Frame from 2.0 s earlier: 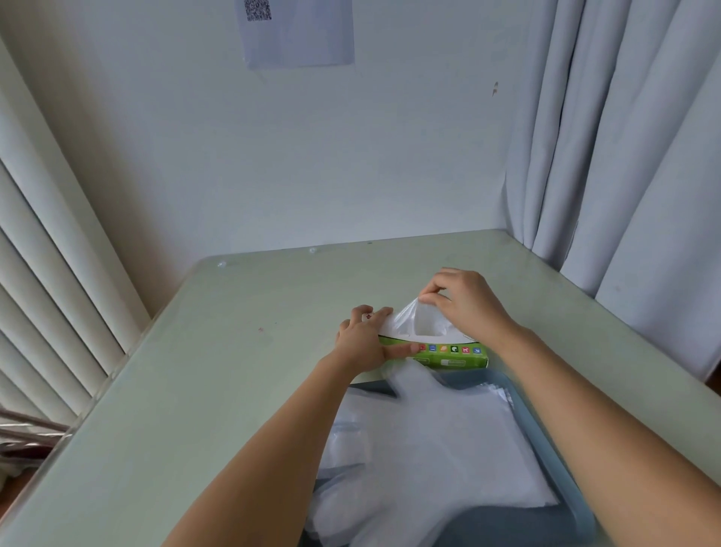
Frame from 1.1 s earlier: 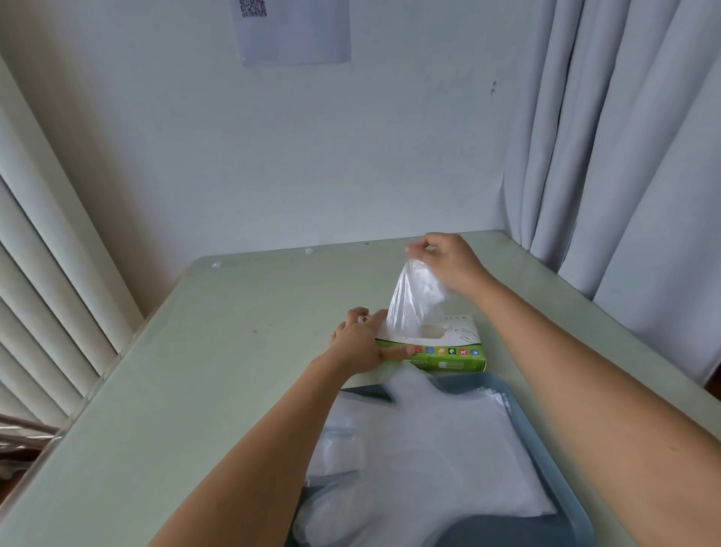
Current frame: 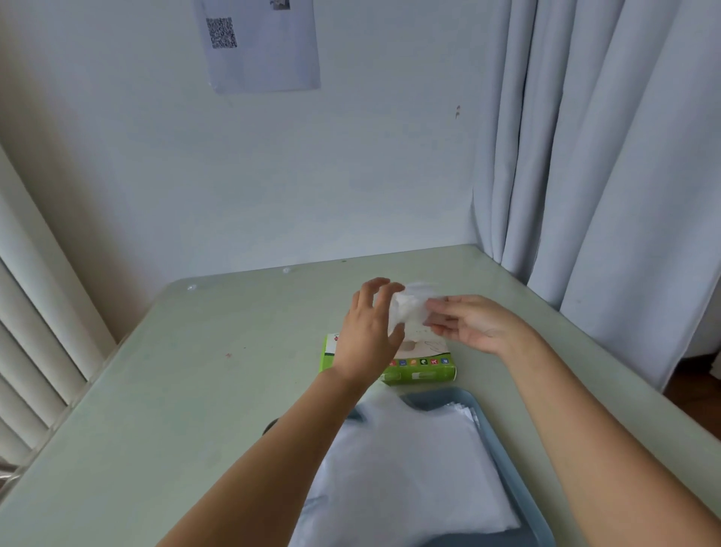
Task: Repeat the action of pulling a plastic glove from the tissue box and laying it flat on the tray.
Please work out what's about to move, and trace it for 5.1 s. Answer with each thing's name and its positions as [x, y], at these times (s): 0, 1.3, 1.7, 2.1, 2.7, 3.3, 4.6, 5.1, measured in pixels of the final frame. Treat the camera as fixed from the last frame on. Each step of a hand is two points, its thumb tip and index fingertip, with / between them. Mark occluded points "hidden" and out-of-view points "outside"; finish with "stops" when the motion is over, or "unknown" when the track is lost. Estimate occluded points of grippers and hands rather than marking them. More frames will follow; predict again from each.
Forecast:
clear plastic glove: [412, 312] [413, 317] [410, 321] [400, 315] [389, 319] [364, 237] [408, 406] [396, 395]
left hand: [398, 324]/[399, 291] [379, 296]/[385, 303] [394, 302]/[398, 304] [356, 295]/[369, 304] [374, 320]/[376, 303] [363, 216]/[351, 223] [320, 407]/[329, 409] [280, 371]/[282, 351]
right hand: [427, 306]/[425, 306] [440, 323]/[448, 322] [398, 297]/[424, 310] [440, 326]/[451, 333] [394, 364]/[389, 337] [391, 375]/[395, 345] [433, 434]/[407, 339] [505, 461]/[486, 393]

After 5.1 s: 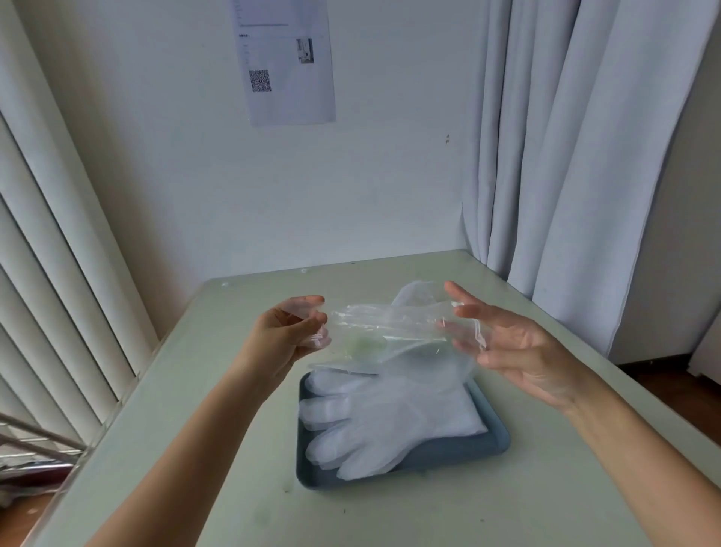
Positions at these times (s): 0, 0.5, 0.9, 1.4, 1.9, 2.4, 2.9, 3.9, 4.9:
clear plastic glove: [400, 336] [387, 379] [390, 408] [406, 407] [407, 407] [384, 413] [397, 412] [398, 421] [398, 421]
left hand: [324, 317]/[325, 304] [320, 382]/[318, 371] [334, 390]/[340, 352] [410, 402]/[403, 372] [384, 405]/[384, 375] [355, 381]/[362, 349] [389, 422]/[375, 380] [404, 296]/[392, 279] [408, 313]/[417, 286]
right hand: [468, 363]/[452, 314] [430, 350]/[429, 326] [419, 378]/[409, 362] [427, 367]/[417, 358] [461, 384]/[458, 362] [401, 421]/[379, 403] [414, 437]/[407, 380] [427, 290]/[430, 290] [416, 288]/[426, 287]

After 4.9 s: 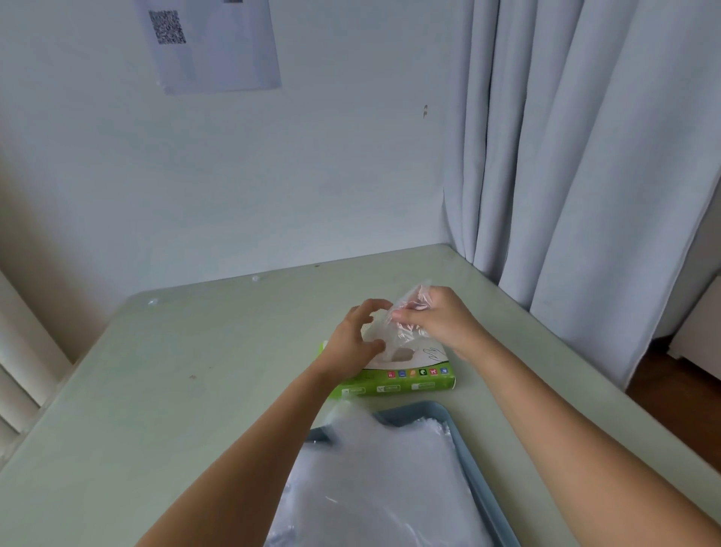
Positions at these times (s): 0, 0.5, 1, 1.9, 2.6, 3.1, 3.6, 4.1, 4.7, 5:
green and white glove box: [394, 369] [411, 364] [393, 390] stops
clear plastic glove: [403, 324] [406, 308] [390, 348] [352, 482] [374, 492] [374, 481] [367, 486] [371, 487] [367, 487] [366, 494]
left hand: [380, 346]/[391, 309] [395, 373]/[388, 359] [294, 298]/[393, 332] [277, 449]/[276, 457] outside/[382, 483] outside/[391, 487] outside/[387, 489] outside/[384, 483] outside/[376, 545] outside/[377, 545]
right hand: [390, 316]/[402, 314] [422, 263]/[431, 262] [418, 312]/[391, 247] [410, 473]/[399, 448] [399, 490]/[407, 485] [365, 436]/[353, 431] [356, 481]/[361, 449] [388, 447]/[396, 420] [351, 469]/[354, 462] [358, 465]/[341, 463]

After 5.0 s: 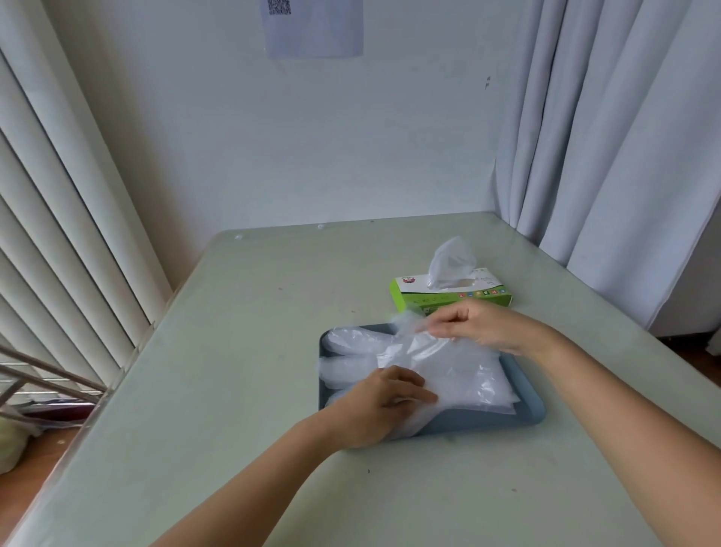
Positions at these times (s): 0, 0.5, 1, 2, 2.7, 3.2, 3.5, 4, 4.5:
clear plastic glove: [451, 263] [451, 263] [451, 263] [451, 263] [454, 257] [515, 221] [497, 242] [480, 250] [412, 231]
left hand: [407, 398]/[433, 391] [406, 387]/[434, 384] [443, 369]/[433, 334] [397, 281]/[386, 254] [444, 299]/[424, 275] [443, 298]/[423, 272] [458, 240]/[456, 236] [483, 242]/[483, 246] [356, 210]/[363, 208]
right hand: [425, 333]/[411, 331] [431, 358]/[416, 336] [428, 395]/[430, 339] [470, 264]/[484, 252] [460, 245]/[465, 251] [544, 174]/[544, 183] [498, 204]/[503, 208] [479, 180]/[476, 227] [445, 222]/[480, 227]

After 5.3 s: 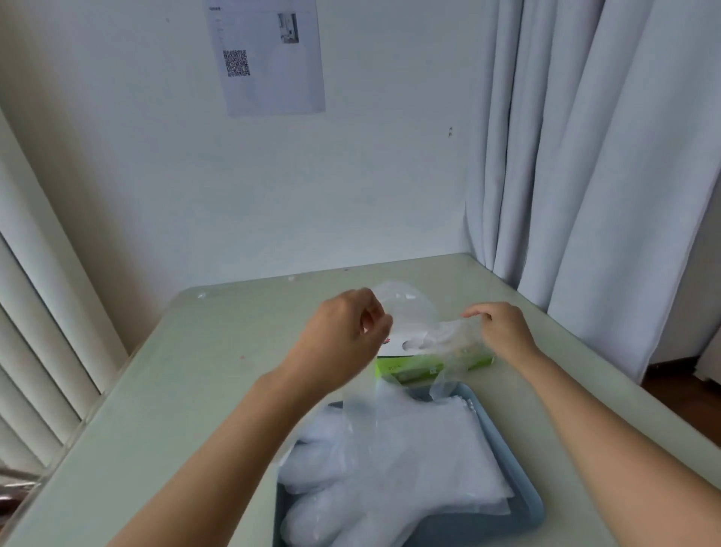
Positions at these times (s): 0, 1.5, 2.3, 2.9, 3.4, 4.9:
clear plastic glove: [406, 344] [390, 434] [398, 447] [395, 436] [405, 452] [397, 467]
left hand: [386, 311]/[381, 319] [462, 502]/[424, 414] [391, 545]/[410, 506] [436, 471]/[440, 453] [403, 482]/[400, 444] [398, 381]/[374, 352]
right hand: [490, 317]/[465, 316] [436, 392]/[417, 375] [386, 410]/[410, 421] [386, 395]/[393, 401] [401, 388]/[396, 389] [490, 336]/[499, 325]

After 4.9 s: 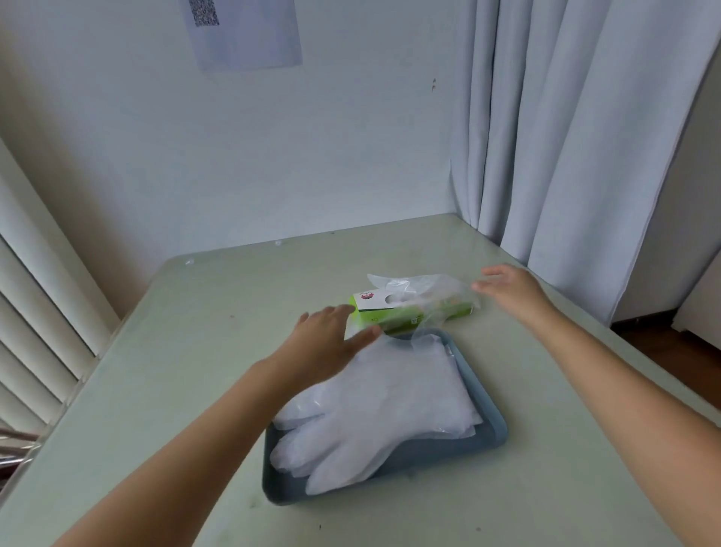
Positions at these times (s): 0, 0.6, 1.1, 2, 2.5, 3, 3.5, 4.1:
clear plastic glove: [426, 293] [429, 284] [445, 220] [382, 333] [367, 364] [380, 389] [379, 392] [364, 368]
left hand: [376, 327]/[356, 304] [392, 319]/[384, 308] [397, 243]/[419, 282] [354, 323]/[378, 254] [322, 362]/[333, 329] [413, 434]/[398, 403] [302, 333]/[279, 329] [332, 337]/[329, 350]
right hand: [468, 286]/[477, 276] [470, 269]/[483, 268] [462, 204]/[449, 173] [478, 325]/[423, 317] [408, 343]/[400, 333] [415, 365]/[401, 361] [415, 351]/[393, 338] [407, 316]/[380, 293]

